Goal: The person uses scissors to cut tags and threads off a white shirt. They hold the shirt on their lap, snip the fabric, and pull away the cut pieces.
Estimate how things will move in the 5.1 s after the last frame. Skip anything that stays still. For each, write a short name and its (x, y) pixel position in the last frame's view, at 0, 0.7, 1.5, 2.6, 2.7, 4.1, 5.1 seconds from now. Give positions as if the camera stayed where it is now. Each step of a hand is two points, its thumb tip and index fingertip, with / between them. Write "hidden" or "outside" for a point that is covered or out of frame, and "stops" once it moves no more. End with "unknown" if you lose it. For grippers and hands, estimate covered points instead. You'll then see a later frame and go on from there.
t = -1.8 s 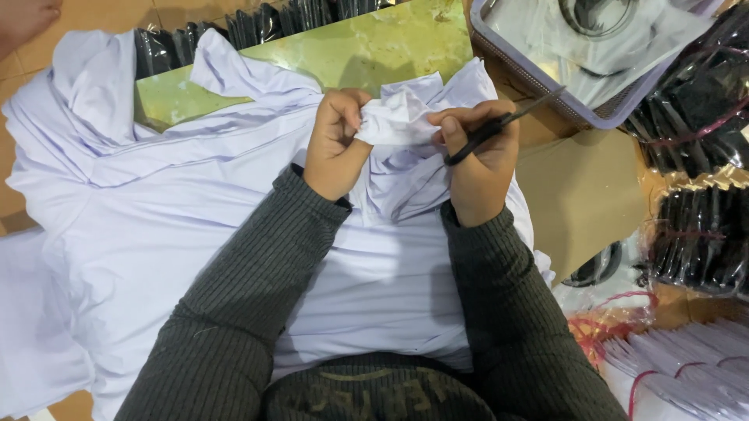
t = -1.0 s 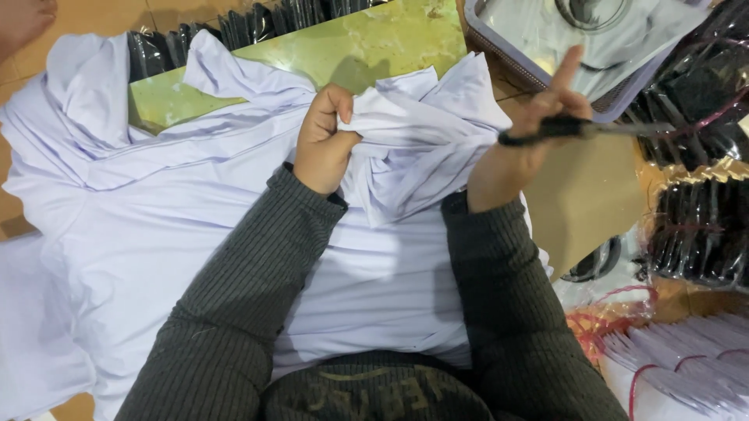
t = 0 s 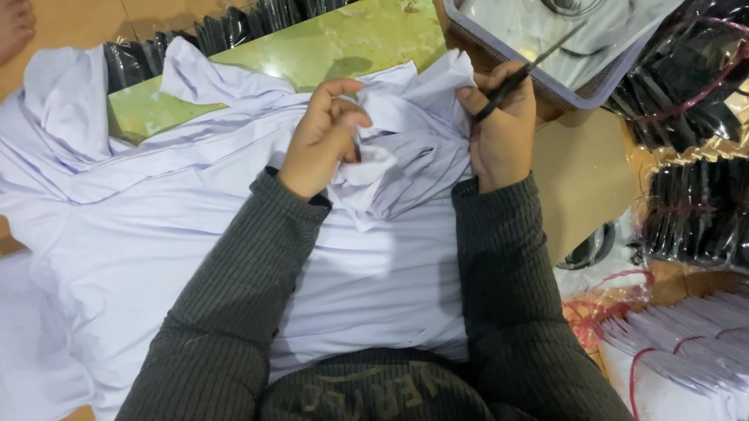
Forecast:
black-handled scissors: (523, 72) (532, 91) (476, 70) (450, 141) (450, 119) (410, 148) (415, 162)
left hand: (351, 113)/(361, 93) (369, 133)/(365, 149) (397, 161)/(356, 166) (392, 143)/(388, 121) (388, 132)/(376, 146) (375, 127)/(344, 151) (376, 130)/(377, 133)
right hand: (461, 92)/(497, 83) (484, 85)/(511, 89) (458, 93)/(475, 85) (405, 153)/(425, 147) (409, 124)/(431, 121) (415, 175)/(441, 164) (420, 186)/(437, 180)

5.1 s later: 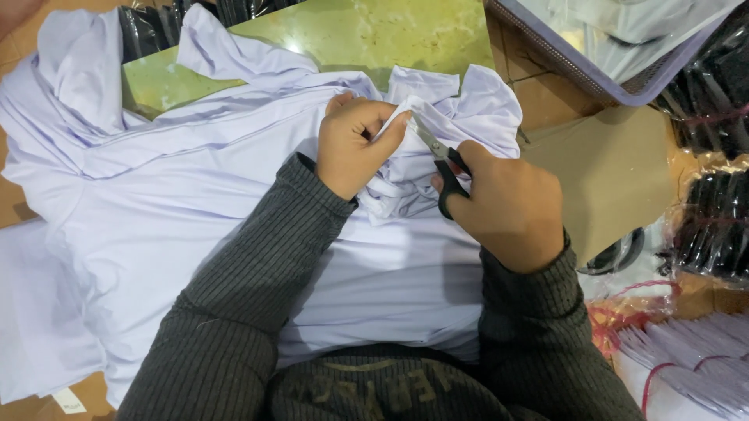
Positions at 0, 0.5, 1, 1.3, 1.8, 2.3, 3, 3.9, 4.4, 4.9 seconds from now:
black-handled scissors: (442, 157) (438, 146) (507, 94) (547, 103) (474, 134) (446, 139) (443, 134) (484, 118) (442, 143) (444, 133)
left hand: (403, 119)/(403, 123) (404, 122)/(402, 131) (418, 124)/(400, 151) (415, 128)/(416, 138) (409, 115)/(373, 143) (395, 112)/(403, 126) (400, 115)/(406, 128) (403, 112)/(390, 139) (400, 108)/(394, 135) (403, 111)/(406, 128)
right hand: (446, 183)/(464, 177) (455, 183)/(463, 169) (461, 108)/(488, 105) (485, 83)/(519, 91) (446, 124)/(474, 126) (463, 173)/(470, 156) (464, 163)/(460, 150) (447, 117)/(480, 116) (438, 170)/(469, 165) (435, 152)/(467, 155)

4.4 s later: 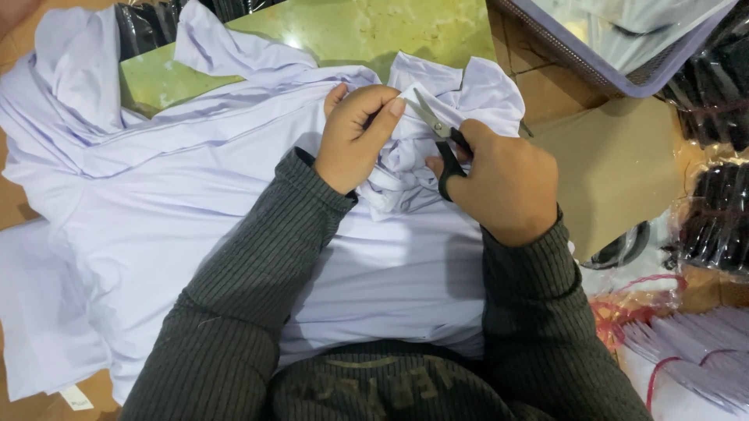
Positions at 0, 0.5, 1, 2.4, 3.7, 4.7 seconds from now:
black-handled scissors: (442, 137) (444, 127) (485, 100) (541, 84) (519, 120) (475, 138)
left hand: (399, 101)/(393, 129) (401, 104)/(405, 123) (409, 110)/(412, 126) (405, 116)/(421, 129) (421, 126)/(413, 131) (396, 99)/(405, 101)
right hand: (438, 164)/(469, 159) (435, 146)/(467, 149) (438, 114)/(454, 103) (472, 101)/(502, 103) (460, 105)/(494, 106) (443, 139)/(485, 144)

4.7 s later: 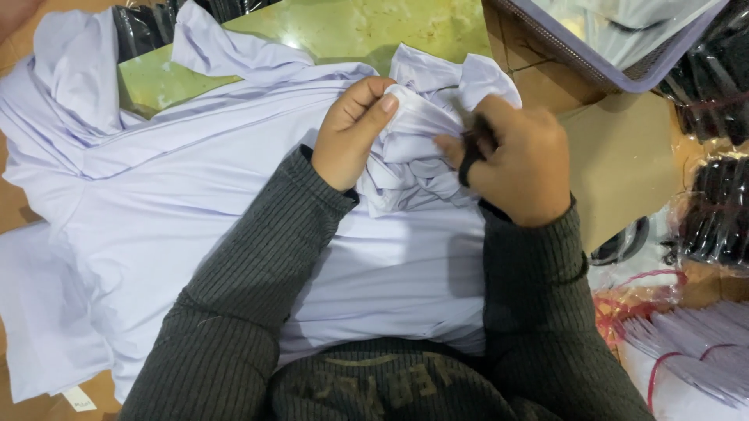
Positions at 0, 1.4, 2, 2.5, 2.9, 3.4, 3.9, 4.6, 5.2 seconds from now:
black-handled scissors: (472, 134) (529, 103) (642, 75) (585, 77) (504, 78) (497, 113) (642, 77) (491, 68) (476, 74)
left hand: (392, 97)/(401, 99) (408, 113)/(413, 116) (396, 106)/(407, 99) (367, 91)/(368, 84) (378, 131)/(388, 143) (396, 123)/(396, 61) (381, 137)/(417, 153) (367, 142)/(401, 165) (370, 140)/(401, 164)
right hand: (440, 136)/(481, 140) (487, 89)/(506, 85) (566, 57)/(597, 69) (549, 62)/(575, 55) (506, 54)/(522, 45) (480, 112)/(483, 116) (574, 95)/(576, 85) (497, 76)/(485, 60) (451, 92)/(455, 67)

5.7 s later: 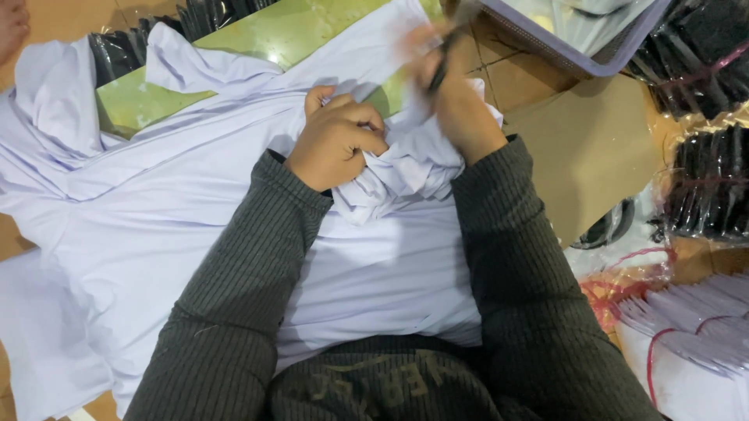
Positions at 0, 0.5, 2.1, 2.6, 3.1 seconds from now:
black-handled scissors: (447, 47) (572, 28) (409, 136) (540, 52) (565, 57)
left hand: (348, 143)/(377, 163) (348, 143)/(376, 163) (303, 76)/(314, 39) (337, 87)/(344, 45) (366, 97)/(359, 67)
right hand: (439, 68)/(431, 49) (549, 32)/(556, 6) (426, 133)/(411, 133) (508, 84)/(521, 53) (556, 63)/(547, 26)

